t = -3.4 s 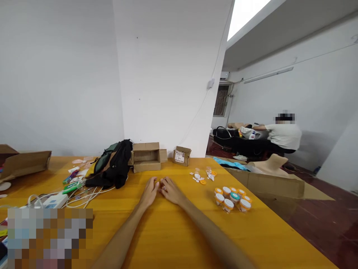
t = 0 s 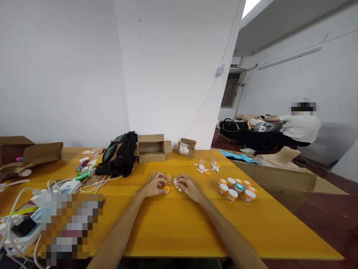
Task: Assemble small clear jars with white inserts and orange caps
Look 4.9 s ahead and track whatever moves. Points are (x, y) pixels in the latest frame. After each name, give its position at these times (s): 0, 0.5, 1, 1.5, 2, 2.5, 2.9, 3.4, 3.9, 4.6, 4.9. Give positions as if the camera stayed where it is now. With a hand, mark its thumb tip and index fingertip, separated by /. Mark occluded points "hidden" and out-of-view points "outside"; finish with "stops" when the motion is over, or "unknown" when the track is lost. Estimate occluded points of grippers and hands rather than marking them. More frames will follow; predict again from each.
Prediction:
orange cap: (167, 190) (167, 184) (167, 183) (168, 177) (170, 182) (176, 190) (177, 197) (166, 187) (169, 189) hidden hidden
small white disc insert: (180, 189) (180, 189) (180, 189) (176, 192) (173, 195) (178, 198) hidden hidden hidden hidden hidden
left hand: (168, 194)/(168, 189) (166, 187)/(167, 184) (167, 186)/(168, 182) (168, 177)/(167, 175) (171, 185)/(171, 182) (177, 194)/(178, 188) (178, 200)/(180, 197) (165, 190)/(167, 188) (168, 192)/(171, 189) (174, 190)/(177, 186) (177, 190)/(181, 189)
right hand: (174, 183)/(174, 187) (180, 180)/(180, 183) (180, 179)/(181, 183) (174, 192)/(175, 192) (170, 192)/(172, 185) (179, 178)/(180, 181) (181, 179)/(182, 181) (179, 183)/(179, 183) (177, 186)/(176, 188) (179, 184)/(177, 186) (180, 182)/(177, 185)

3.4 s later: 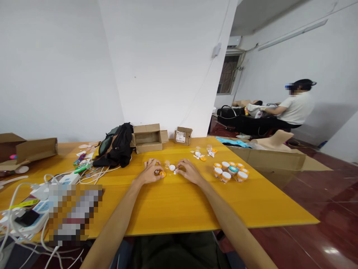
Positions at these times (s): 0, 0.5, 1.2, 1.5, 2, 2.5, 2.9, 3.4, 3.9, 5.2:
left hand: (162, 177)/(164, 175) (165, 179)/(168, 176) (171, 176)/(174, 173) (173, 176)/(177, 175) (174, 177)/(176, 181) (174, 177)/(176, 181) (173, 177)/(176, 180) (163, 172)/(165, 174) (164, 175)/(166, 178) (165, 175)/(167, 178)
right hand: (176, 170)/(176, 170) (173, 173)/(173, 175) (176, 171)/(173, 173) (177, 169)/(174, 172) (176, 170)/(172, 172) (177, 170)/(173, 173) (176, 171)/(172, 173) (170, 172)/(169, 174) (167, 174)/(166, 177) (167, 174)/(166, 177)

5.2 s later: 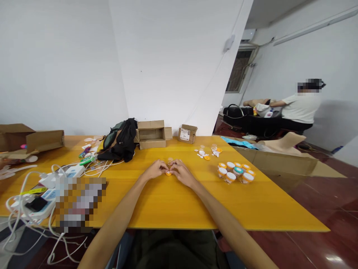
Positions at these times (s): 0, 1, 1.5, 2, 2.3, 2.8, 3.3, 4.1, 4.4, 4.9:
left hand: (168, 172)/(170, 175) (166, 171)/(170, 175) (166, 172)/(170, 175) (165, 172)/(168, 175) (165, 172)/(168, 175) (168, 176)/(168, 173) (169, 175)/(168, 175) (160, 165)/(161, 164) stops
right hand: (169, 171)/(169, 174) (169, 173)/(168, 175) (170, 173)/(167, 175) (171, 174)/(167, 176) (171, 174)/(166, 176) (172, 173)/(167, 176) (172, 173)/(167, 174) (178, 166)/(174, 166) (179, 165)/(175, 167) (172, 171)/(171, 174)

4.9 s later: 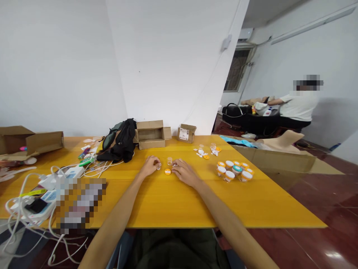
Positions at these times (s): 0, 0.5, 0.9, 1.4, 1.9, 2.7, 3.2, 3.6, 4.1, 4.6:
left hand: (159, 164)/(161, 166) (168, 172)/(168, 170) stops
right hand: (172, 170)/(170, 173) (173, 172)/(167, 170) (172, 173)/(165, 172) (170, 170)/(167, 172) (169, 172)/(165, 172) (171, 173)/(165, 174) (168, 171)/(166, 173) (168, 171)/(166, 172) (175, 163)/(173, 165) (178, 170)/(178, 169)

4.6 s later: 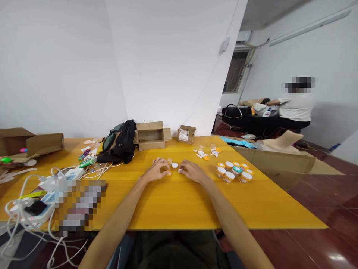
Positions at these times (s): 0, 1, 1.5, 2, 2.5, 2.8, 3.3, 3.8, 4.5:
round white lid: (175, 165) (174, 165) (176, 165) (173, 164) (169, 170) (169, 170) (171, 168) (170, 169) (169, 170)
right hand: (178, 171)/(178, 170) (174, 167)/(171, 167) (175, 167)/(175, 169) (173, 165)/(171, 165) (169, 172)/(165, 170) (168, 170)/(165, 171) (170, 165)/(172, 171) (169, 166)/(171, 173) (168, 169)/(167, 172)

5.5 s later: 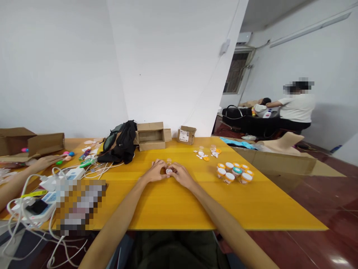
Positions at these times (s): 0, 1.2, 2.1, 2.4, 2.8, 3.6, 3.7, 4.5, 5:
small white plastic piece: (178, 172) (178, 172) (178, 172) (178, 172) (178, 172) (178, 172) (178, 172) (180, 167) (174, 166)
translucent white plastic insert: hidden hidden hidden hidden hidden (158, 168) (158, 168) (159, 164) (164, 162)
left hand: (169, 176)/(168, 173) (169, 175)/(168, 173) (169, 175)/(170, 173) (169, 175)/(170, 173) (169, 175)/(169, 173) (160, 167)/(161, 168) (160, 167)/(161, 169) (160, 165)/(162, 163) (166, 163)/(165, 163)
right hand: (167, 173)/(166, 172) (168, 172)/(165, 173) (166, 173)/(165, 173) (167, 173)/(166, 173) (167, 172)/(166, 173) (174, 164)/(171, 165) (177, 163)/(174, 164) (177, 168)/(178, 167) (172, 167)/(171, 166)

